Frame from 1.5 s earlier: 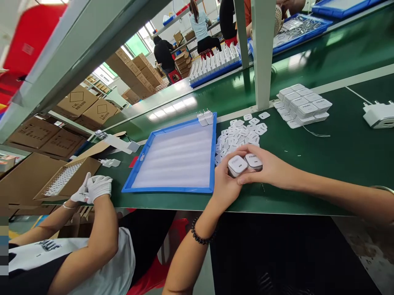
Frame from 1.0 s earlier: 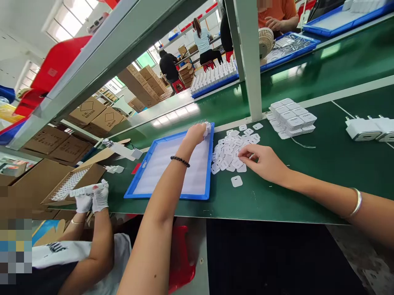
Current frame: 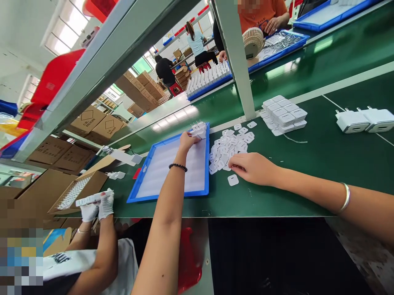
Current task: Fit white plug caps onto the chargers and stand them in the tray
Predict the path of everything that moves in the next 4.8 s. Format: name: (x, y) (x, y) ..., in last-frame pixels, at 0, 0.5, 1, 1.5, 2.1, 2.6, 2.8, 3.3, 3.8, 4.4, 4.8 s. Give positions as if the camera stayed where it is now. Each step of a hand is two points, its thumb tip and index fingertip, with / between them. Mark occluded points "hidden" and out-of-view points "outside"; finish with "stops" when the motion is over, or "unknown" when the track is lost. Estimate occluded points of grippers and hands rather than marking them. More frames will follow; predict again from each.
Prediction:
white USB charger: (352, 121) (352, 121) (347, 108) (342, 95) (230, 168) (223, 170) (222, 170) (224, 169) (202, 168) (206, 174) (208, 185)
white USB charger: (379, 120) (379, 120) hidden hidden (240, 159) (233, 162) (230, 162) (232, 161) (207, 158) (206, 164) (211, 173)
left hand: (197, 132)/(195, 132) (196, 133)/(195, 135) (202, 141)/(200, 142) (224, 162)/(225, 156) (237, 171)/(229, 162) (235, 171)/(227, 163) (235, 171)/(227, 164) (234, 172)/(226, 159) (214, 162)/(207, 159) (215, 165)/(209, 159) (223, 177)/(211, 168)
right hand: (234, 166)/(232, 173) (269, 119)/(265, 116) unknown

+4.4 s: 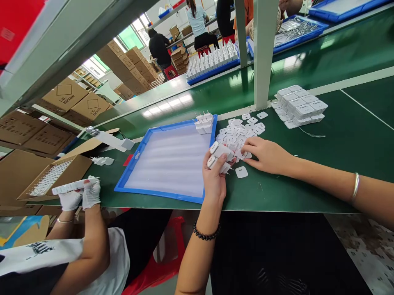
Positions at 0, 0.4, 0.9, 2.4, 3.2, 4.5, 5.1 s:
white USB charger: (215, 163) (216, 174) (226, 177) (231, 179) (232, 182) (233, 183) (222, 177)
white USB charger: (219, 151) (223, 161) (235, 165) (242, 170) (244, 172) (247, 175) (231, 165)
flat white plug cap: hidden (241, 149) (240, 158) (243, 169) (245, 171) (249, 174) (231, 164)
left hand: (226, 153)/(216, 147) (234, 167)/(218, 157) (243, 171)/(231, 158) (252, 176)/(239, 163) (254, 179)/(243, 164) (257, 185)/(243, 167) (242, 172)/(224, 158)
right hand: (244, 158)/(241, 155) (244, 147)/(244, 154) (242, 165)/(247, 166) (241, 176)/(233, 168) (240, 180)/(223, 166) (237, 155)/(236, 165) (242, 158)/(241, 154)

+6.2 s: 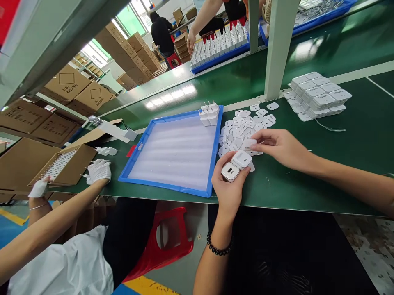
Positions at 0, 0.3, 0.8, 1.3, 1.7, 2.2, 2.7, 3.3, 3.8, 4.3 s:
white USB charger: (230, 172) (238, 170) (244, 172) (245, 171) (243, 171) (242, 171) (242, 173) stops
white USB charger: (241, 160) (245, 160) (253, 161) (251, 160) (248, 161) (247, 160) (246, 159) (249, 157) stops
flat white plug cap: (249, 143) (254, 148) (246, 169) (247, 170) (256, 155) (250, 160) (243, 173) (244, 170) stops
left hand: (251, 166)/(235, 153) (252, 166)/(232, 148) (254, 169)/(240, 152) (252, 170)/(240, 154) (253, 168)/(242, 153) (252, 167)/(241, 153) (252, 167)/(241, 154) (249, 169)/(245, 155) (250, 168)/(247, 157) (250, 170)/(239, 150)
right hand: (248, 148)/(251, 145) (253, 154)/(252, 149) (248, 173)/(241, 167) (248, 172)/(241, 166) (250, 154)/(256, 151) (249, 165)/(256, 166) (247, 172)/(248, 171) (244, 174)/(253, 172) (244, 173)/(252, 172) (244, 173)/(248, 164)

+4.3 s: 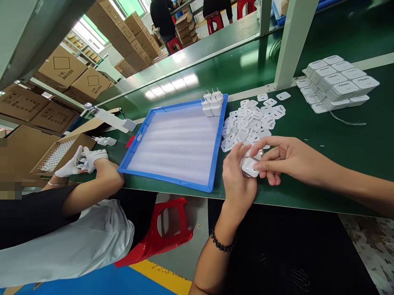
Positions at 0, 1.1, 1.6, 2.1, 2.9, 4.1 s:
white USB charger: (255, 154) (259, 155) (257, 154) (257, 154) (262, 159) (257, 151)
flat white plug cap: hidden hidden hidden hidden (268, 160) (256, 150)
flat white plug cap: (251, 166) (255, 169) (252, 168) (250, 167) (244, 171) (242, 161)
left hand: (255, 165)/(244, 144) (253, 166)/(251, 145) (255, 165)/(250, 146) (254, 164)/(249, 149) (267, 171)/(245, 152) (255, 160)/(238, 143)
right hand: (249, 169)/(254, 159) (251, 170)/(262, 150) (250, 171)/(261, 150) (249, 168)/(261, 152) (245, 182)/(240, 142) (260, 160)/(244, 133)

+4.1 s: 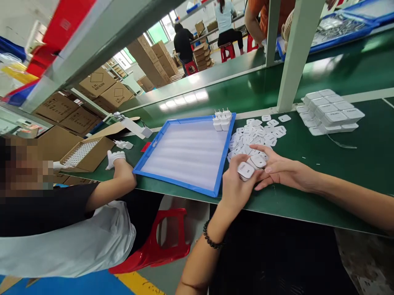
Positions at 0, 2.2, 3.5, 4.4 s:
white USB charger: (246, 170) (217, 123) (210, 121) hidden
white USB charger: (258, 161) (222, 124) (219, 124) hidden
white USB charger: hidden outside outside (230, 166)
white USB charger: hidden outside outside (231, 162)
left hand: (257, 170)/(243, 154) (211, 109)/(213, 114) (243, 195)/(245, 180) (245, 164)/(237, 152)
right hand: (260, 169)/(249, 146) (246, 171)/(242, 163) outside (263, 139)/(259, 136)

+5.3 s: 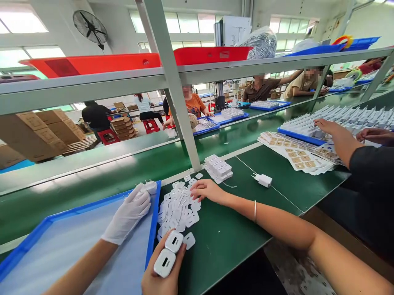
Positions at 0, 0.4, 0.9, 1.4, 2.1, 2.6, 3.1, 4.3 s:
white USB charger: (164, 263) (169, 261) (178, 263) (188, 265) (191, 265) (191, 265) (192, 266) (188, 279)
white USB charger: (174, 241) (179, 240) (179, 243) (178, 249) (179, 246) (181, 245) (182, 245) (181, 251)
flat white plug cap: hidden (186, 209) (185, 223) (186, 241) (188, 243) (188, 243) (191, 243) (191, 252)
left hand: (145, 189)/(147, 196) (188, 242)/(178, 235) (191, 246)/(182, 234) (197, 251)/(186, 235) (196, 250)/(185, 234) (195, 250)/(186, 234) (197, 250)/(188, 234) (201, 258)/(190, 239)
right hand: (187, 190)/(190, 193) (179, 213)/(189, 208) (181, 228)/(187, 224) (187, 243)/(187, 236) (185, 246)/(183, 241) (184, 248)/(185, 241) (188, 246)/(187, 240) (183, 241)/(188, 248)

